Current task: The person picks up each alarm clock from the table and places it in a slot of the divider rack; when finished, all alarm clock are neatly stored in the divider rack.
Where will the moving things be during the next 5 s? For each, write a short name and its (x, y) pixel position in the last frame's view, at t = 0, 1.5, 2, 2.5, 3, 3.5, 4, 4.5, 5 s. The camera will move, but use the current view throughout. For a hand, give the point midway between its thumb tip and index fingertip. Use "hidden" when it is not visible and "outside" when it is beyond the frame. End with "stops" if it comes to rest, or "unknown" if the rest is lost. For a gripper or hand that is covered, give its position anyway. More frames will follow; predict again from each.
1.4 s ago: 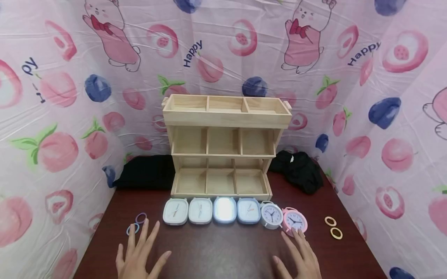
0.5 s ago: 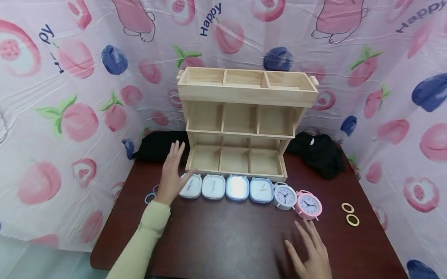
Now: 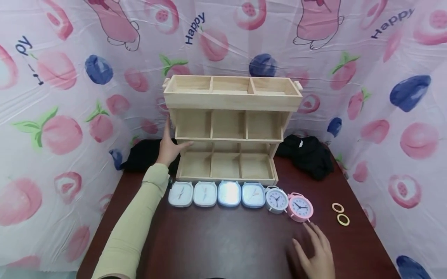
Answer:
pink round alarm clock: (300, 208) (304, 203) (283, 173) (258, 165) (256, 169) stops
white round alarm clock: (277, 200) (277, 200) (277, 200) (277, 200) (277, 200) (277, 200) (277, 203) (278, 203) (279, 213)
right hand: (303, 232) (307, 201) (287, 177) (261, 167) (258, 174) (271, 180) (278, 203) (279, 202) (281, 213)

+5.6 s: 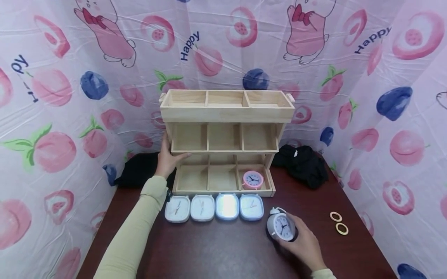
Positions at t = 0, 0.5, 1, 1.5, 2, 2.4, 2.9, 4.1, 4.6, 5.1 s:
white round alarm clock: (281, 226) (254, 195) (226, 177) (222, 178) (223, 180) stops
blue square alarm clock: (251, 207) (251, 207) (251, 207) (251, 207) (251, 207) (251, 207) (249, 210) (260, 229) (233, 202) (195, 182)
right hand: (285, 225) (257, 197) (228, 181) (225, 182) (227, 185) (241, 193) (250, 208) (262, 227) (237, 205) (202, 187)

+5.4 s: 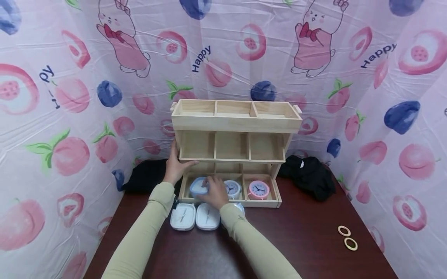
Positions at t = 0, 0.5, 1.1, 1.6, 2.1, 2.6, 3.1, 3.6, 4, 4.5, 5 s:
blue square alarm clock: (236, 211) (236, 211) (236, 211) (230, 218) (239, 226) (255, 231) (270, 199) (269, 148) (263, 145) stops
right hand: (204, 191) (202, 192) (214, 201) (230, 216) (241, 226) (256, 230) (273, 201) (271, 154) (266, 152) (265, 155) (223, 197)

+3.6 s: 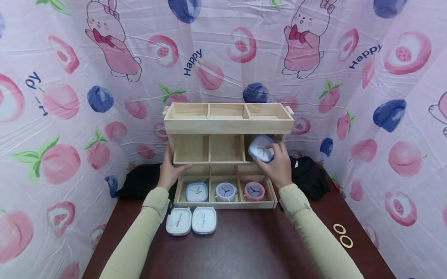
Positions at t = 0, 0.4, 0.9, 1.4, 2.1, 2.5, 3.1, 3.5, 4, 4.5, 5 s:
white square alarm clock: (204, 220) (204, 220) (204, 220) (204, 220) (203, 220) (210, 225) (225, 229) (228, 204) (227, 152) (223, 147) (223, 149)
right hand: (265, 155) (260, 153) (259, 156) (218, 200) (205, 220) (215, 225) (231, 229) (233, 205) (231, 155) (226, 152) (226, 158)

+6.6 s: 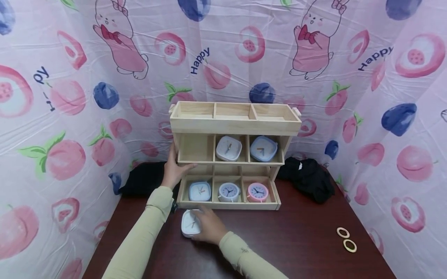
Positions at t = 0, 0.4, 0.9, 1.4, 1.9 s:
white square alarm clock: (191, 223) (208, 223) (214, 204) (200, 152) (197, 147)
right hand: (196, 225) (213, 224) (218, 209) (204, 161) (200, 155)

